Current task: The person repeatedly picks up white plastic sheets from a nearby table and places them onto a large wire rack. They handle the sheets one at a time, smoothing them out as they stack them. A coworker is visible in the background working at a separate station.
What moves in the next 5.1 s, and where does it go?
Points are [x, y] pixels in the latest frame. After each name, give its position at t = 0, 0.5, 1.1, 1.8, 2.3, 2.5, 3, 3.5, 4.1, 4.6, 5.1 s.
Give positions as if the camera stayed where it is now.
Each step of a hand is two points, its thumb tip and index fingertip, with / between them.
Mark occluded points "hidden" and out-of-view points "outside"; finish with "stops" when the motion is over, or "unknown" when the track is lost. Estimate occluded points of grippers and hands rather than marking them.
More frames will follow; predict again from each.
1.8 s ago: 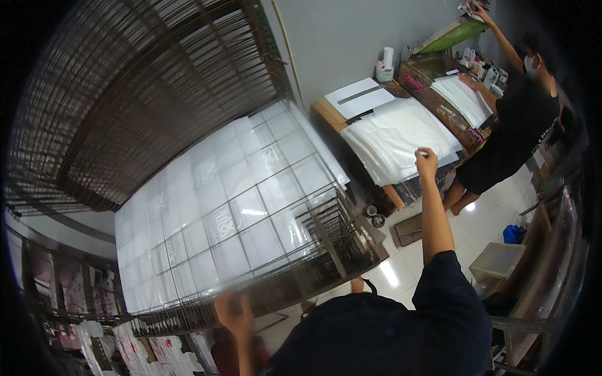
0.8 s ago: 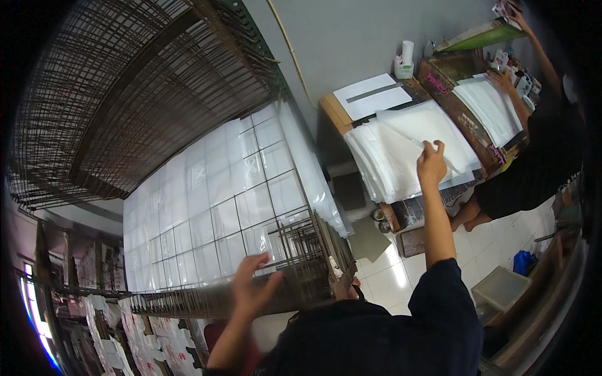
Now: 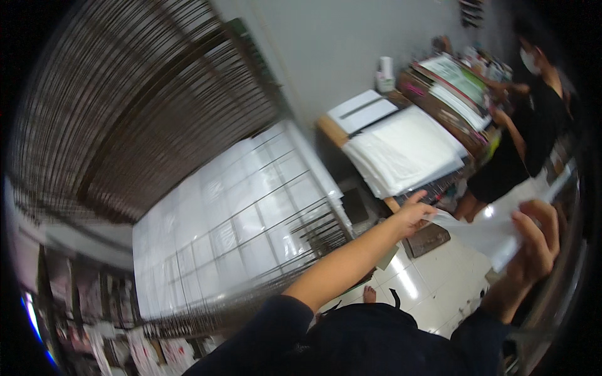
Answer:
white printed plastic sheet: [484, 237] [215, 203] [186, 272] [185, 270] [184, 268] stops
white printed plastic sheet: hidden hidden hidden hidden hidden hidden [411, 147] [411, 147] [412, 147] [417, 146] [485, 188]
left hand: [431, 209]/[426, 193] [158, 183]/[152, 165] [170, 304]/[162, 297] [169, 304]/[164, 300] [168, 304]/[162, 301] [167, 305]/[161, 301] [167, 321]/[153, 318] [206, 327]/[195, 319] [271, 340]/[266, 334] [350, 251]/[340, 235] [412, 174]/[418, 179]
right hand: [513, 238]/[519, 212] [334, 250]/[319, 205] [233, 260]/[226, 254] [231, 259]/[229, 252] [230, 260]/[227, 252] [228, 261]/[227, 253] [248, 235]/[247, 221] [432, 170]/[434, 171] [428, 176]/[434, 180] [451, 159]/[452, 158] [508, 192]/[504, 155]

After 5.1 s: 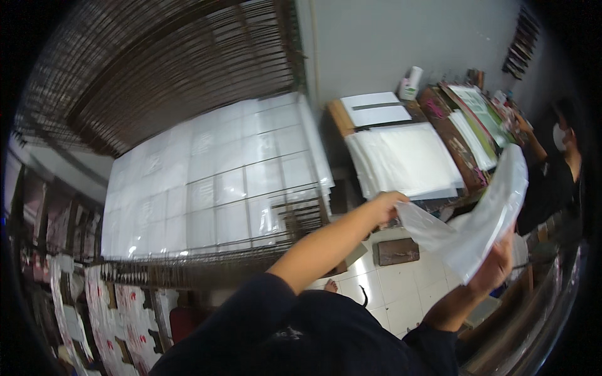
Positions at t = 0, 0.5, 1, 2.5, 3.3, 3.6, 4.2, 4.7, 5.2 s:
white printed plastic sheet: [475, 230] [336, 198] [196, 176] [213, 199] [206, 200] stops
white printed plastic sheet: hidden hidden hidden hidden [393, 161] [418, 159] [419, 168] [417, 190] [411, 219]
left hand: [409, 189]/[412, 195] [206, 148]/[213, 132] [140, 230]/[135, 216] [170, 245]/[168, 240] [167, 260]/[159, 251] [199, 259]/[192, 250] [397, 205]/[386, 195] [410, 200]/[413, 198] [375, 179]/[379, 172]
right hand: [497, 245]/[505, 209] [440, 232]/[442, 171] [285, 181]/[291, 149] [292, 196]/[294, 186] [402, 185]/[406, 181] [415, 201]/[421, 191] [407, 205]/[410, 193] [413, 265]/[402, 256] [458, 240]/[451, 217]

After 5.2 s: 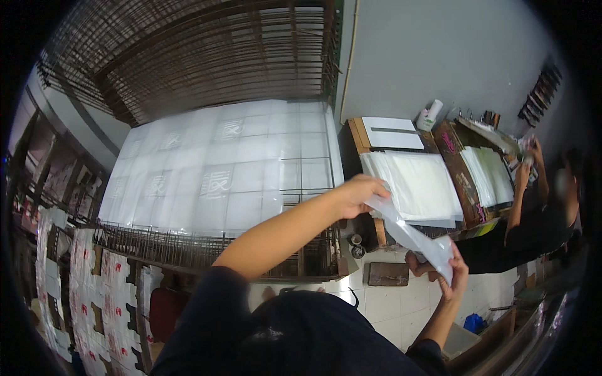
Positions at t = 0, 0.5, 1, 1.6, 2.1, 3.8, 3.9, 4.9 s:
white printed plastic sheet: [412, 235] [346, 101] [303, 142] [302, 141] [300, 139] [282, 129] stops
white printed plastic sheet: hidden hidden hidden hidden hidden [432, 185] [432, 185] [433, 205]
hinged wire rack shelf: [198, 42] [198, 42] [198, 42] [198, 42] [198, 42] [199, 16] [196, 20] [209, 161]
left hand: [386, 193]/[389, 187] [257, 68]/[271, 61] [250, 166]/[244, 155] [252, 179]/[251, 172] [235, 178]/[231, 172] outside outside [215, 219]/[196, 208]
right hand: [452, 261]/[447, 240] [435, 105]/[412, 76] [352, 176]/[355, 155] [349, 170]/[348, 159] [349, 169]/[348, 160] [422, 234]/[407, 218] [422, 234]/[407, 218] [448, 203]/[454, 203]

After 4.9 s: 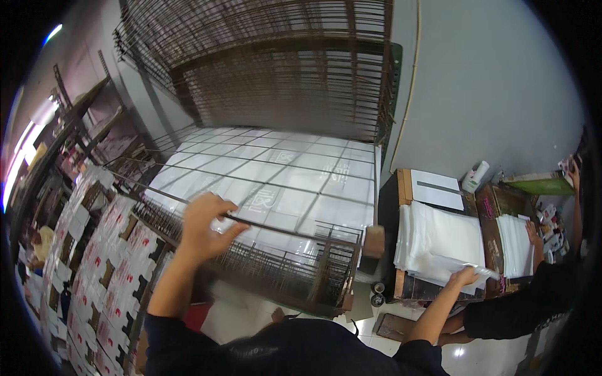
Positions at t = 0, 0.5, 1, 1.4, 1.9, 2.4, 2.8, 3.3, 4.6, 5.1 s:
white printed plastic sheet: [456, 266] [441, 200] [224, 162] [155, 176] [182, 142] [213, 144] [213, 145] [211, 145] [203, 142] [203, 142]
hinged wire rack shelf: [259, 179] [252, 193] [261, 193] stops
left hand: [247, 225]/[234, 211] [276, 291]/[267, 281] [227, 276]/[219, 266] [177, 296]/[170, 291] [194, 319]/[184, 316] [192, 319]/[185, 317] [193, 319]/[186, 318] [193, 315]/[185, 310] [228, 322]/[222, 316] [233, 322]/[229, 318]
right hand: [471, 267]/[477, 268] [445, 169]/[439, 135] [160, 159]/[147, 156] [115, 141]/[106, 142] [198, 139]/[202, 127] [225, 147]/[231, 138] [225, 146]/[232, 141] [223, 145]/[231, 136] [422, 273]/[430, 267] [455, 290]/[465, 287]

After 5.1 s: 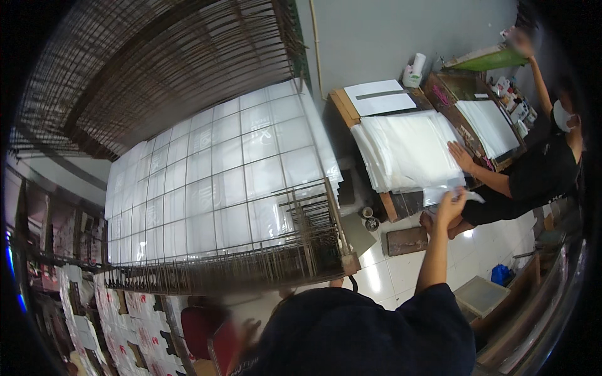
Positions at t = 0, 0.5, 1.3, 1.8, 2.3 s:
white printed plastic sheet: [428, 164] [418, 140] [88, 228] [162, 157] [168, 150]
left hand: [259, 322]/[253, 319] [256, 303]/[249, 299] [234, 307]/[228, 301] [237, 306]/[233, 301] [236, 308]/[233, 304]
right hand: [450, 193]/[459, 186] [433, 125]/[404, 83] [58, 176]/[51, 174] [194, 137]/[190, 123] [204, 136]/[202, 124]

